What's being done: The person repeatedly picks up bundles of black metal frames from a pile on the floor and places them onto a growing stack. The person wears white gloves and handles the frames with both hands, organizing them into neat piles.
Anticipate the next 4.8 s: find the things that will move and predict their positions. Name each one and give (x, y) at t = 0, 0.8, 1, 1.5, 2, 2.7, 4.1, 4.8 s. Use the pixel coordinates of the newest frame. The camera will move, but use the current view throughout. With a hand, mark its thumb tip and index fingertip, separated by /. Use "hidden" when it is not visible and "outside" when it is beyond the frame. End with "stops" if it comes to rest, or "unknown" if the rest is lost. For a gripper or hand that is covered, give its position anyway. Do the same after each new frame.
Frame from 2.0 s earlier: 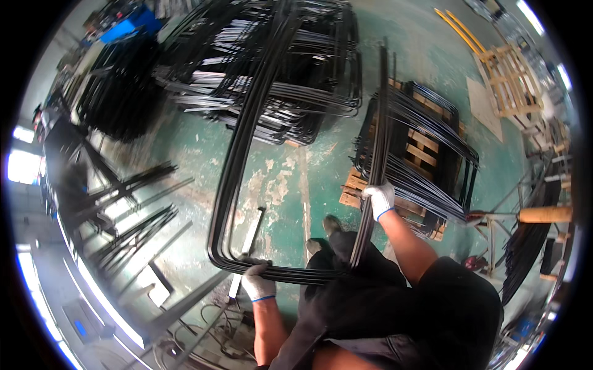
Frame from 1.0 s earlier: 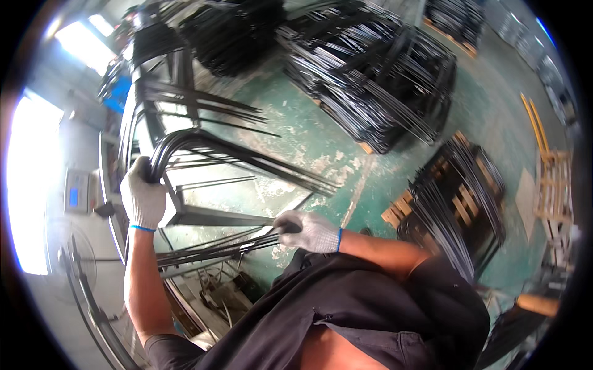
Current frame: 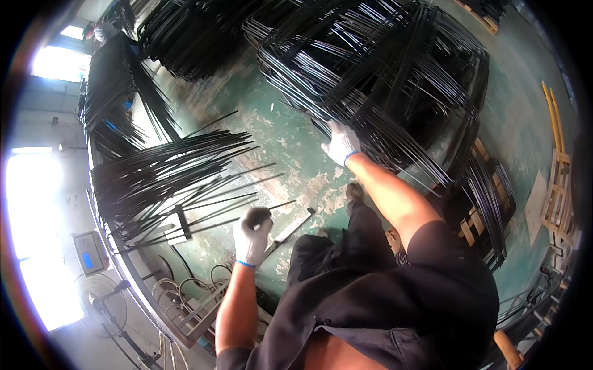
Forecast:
bundle of black U-shaped metal frames: (329, 88) (284, 70) (273, 79) (261, 102) (259, 103) (218, 143) (202, 362) outside
left hand: (267, 221)/(266, 213) (251, 134)/(254, 133) (255, 115)/(264, 117) (263, 110)/(265, 110) (259, 104)/(270, 101) (217, 152)/(221, 147) (119, 340)/(103, 327) outside
right hand: (324, 144)/(332, 124) (297, 102)/(301, 98) (283, 103)/(287, 105) (310, 100)/(324, 92) (342, 138)/(356, 136) (336, 109)/(352, 124) (282, 160)/(316, 162) (271, 270)/(274, 266)

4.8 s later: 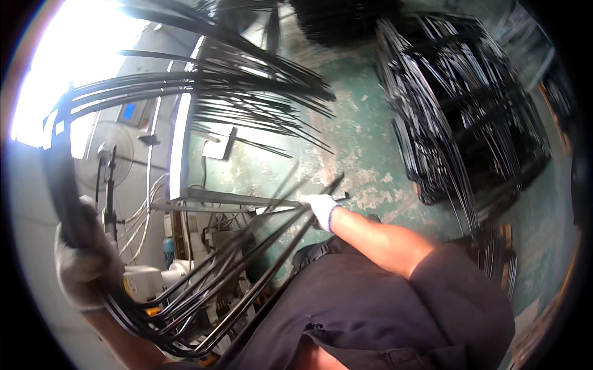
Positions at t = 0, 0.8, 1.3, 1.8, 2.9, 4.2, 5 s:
bundle of black U-shaped metal frames: (120, 296) (226, 140) (221, 106) (331, 78) hidden hidden hidden
bundle of black U-shaped metal frames: hidden hidden hidden (485, 126) (485, 126) (518, 171) (544, 166)
bundle of black U-shaped metal frames: hidden hidden (441, 150) (460, 168) (466, 183) (446, 154) (446, 154)
left hand: (94, 243)/(92, 201) (186, 171)/(189, 159) (176, 110)/(177, 105) (316, 108)/(317, 95) (451, 214)/(457, 202) (508, 188)/(505, 182) (518, 182)/(518, 177)
right hand: (301, 192)/(304, 194) (199, 154)/(199, 148) (319, 166)/(329, 152) (475, 231)/(485, 240) (474, 220)/(469, 220) (516, 185)/(510, 185) (543, 167)/(543, 159)

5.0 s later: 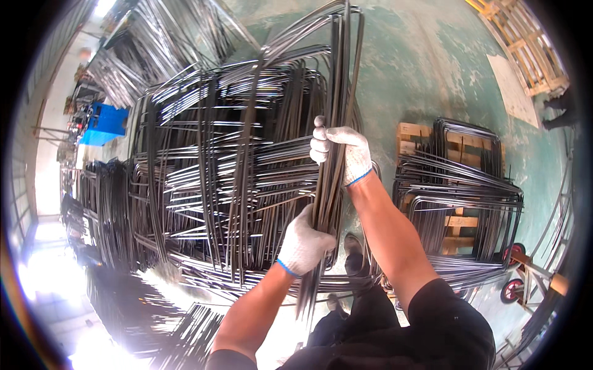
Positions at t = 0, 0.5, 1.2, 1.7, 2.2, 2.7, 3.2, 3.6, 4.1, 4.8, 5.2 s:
bundle of black U-shaped metal frames: (334, 111) (213, 247) hidden hidden outside outside outside hidden hidden hidden hidden
bundle of black U-shaped metal frames: (269, 282) (269, 282) (269, 282) (269, 282) (269, 282) (269, 282) (306, 257) (327, 268) (397, 267) outside outside
left hand: (332, 239)/(329, 213) (217, 343)/(207, 320) unknown
right hand: (332, 131)/(316, 120) (139, 299)/(142, 285) unknown

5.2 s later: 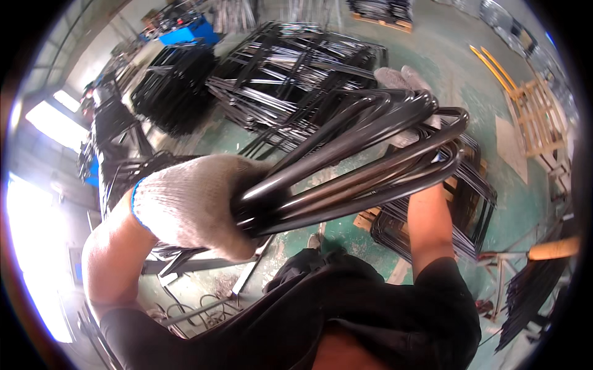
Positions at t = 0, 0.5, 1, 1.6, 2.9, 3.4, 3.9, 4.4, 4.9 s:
bundle of black U-shaped metal frames: (343, 166) (190, 283) (138, 238) (130, 201) (138, 138) hidden hidden hidden hidden
bundle of black U-shaped metal frames: (338, 60) (338, 60) (338, 60) (338, 60) (338, 60) (338, 60) (350, 70) (358, 81) (387, 105)
left hand: (251, 250)/(269, 206) (200, 318)/(204, 281) (137, 245)/(138, 239) (141, 238)/(142, 239) (151, 273)/(144, 281) (177, 212)/(170, 212) (320, 96)/(319, 94) (358, 75)/(359, 72) (359, 102)/(363, 96)
right hand: (411, 104)/(401, 72) (275, 254)/(238, 190) (144, 220)/(132, 209) (127, 205)/(119, 198) (208, 170)/(204, 165) (346, 118)/(354, 114) (387, 82)/(401, 90) (386, 84)/(385, 85) (401, 105)/(400, 106)

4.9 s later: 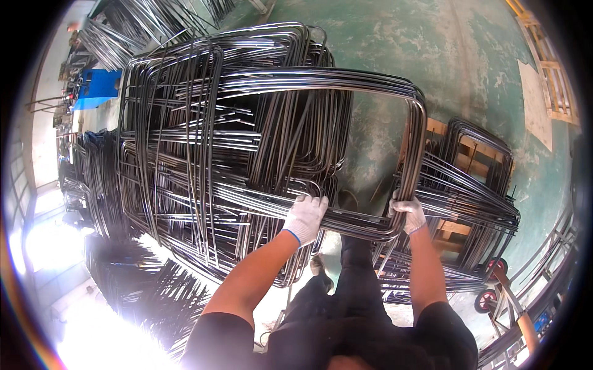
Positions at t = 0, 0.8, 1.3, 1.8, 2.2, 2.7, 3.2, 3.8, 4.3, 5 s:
bundle of black U-shaped metal frames: (371, 208) outside (83, 297) outside outside outside (192, 364) (174, 339) hidden hidden
bundle of black U-shaped metal frames: (199, 153) (199, 153) (199, 153) (199, 153) (199, 153) (199, 153) (199, 153) (199, 153) (220, 161) (216, 154)
left hand: (318, 224)/(323, 198) (259, 330)/(254, 339) unknown

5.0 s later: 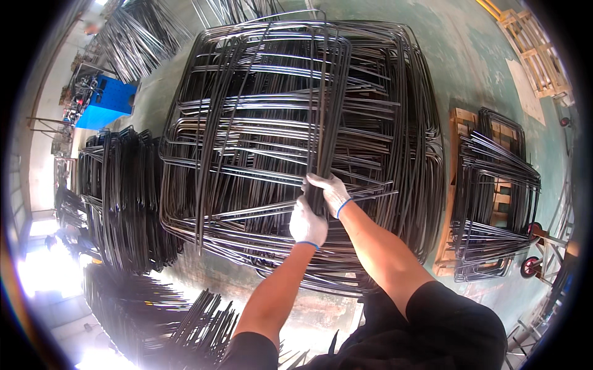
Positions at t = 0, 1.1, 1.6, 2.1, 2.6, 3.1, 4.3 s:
bundle of black U-shaped metal frames: (329, 129) (324, 139) (305, 133) (255, 129) (222, 137) (161, 123) (64, 238)
left hand: (322, 216)/(306, 201) (231, 163)/(218, 151) (217, 154)/(216, 152) (239, 184)/(239, 179) (207, 209)/(208, 206) (176, 212)/(176, 198) (168, 299)/(163, 297)
right hand: (310, 173)/(310, 172) (298, 191)/(299, 197) (274, 198)/(276, 202) (248, 174)/(244, 177) (222, 166)/(221, 168) (169, 152)/(168, 152) (67, 277)/(62, 266)

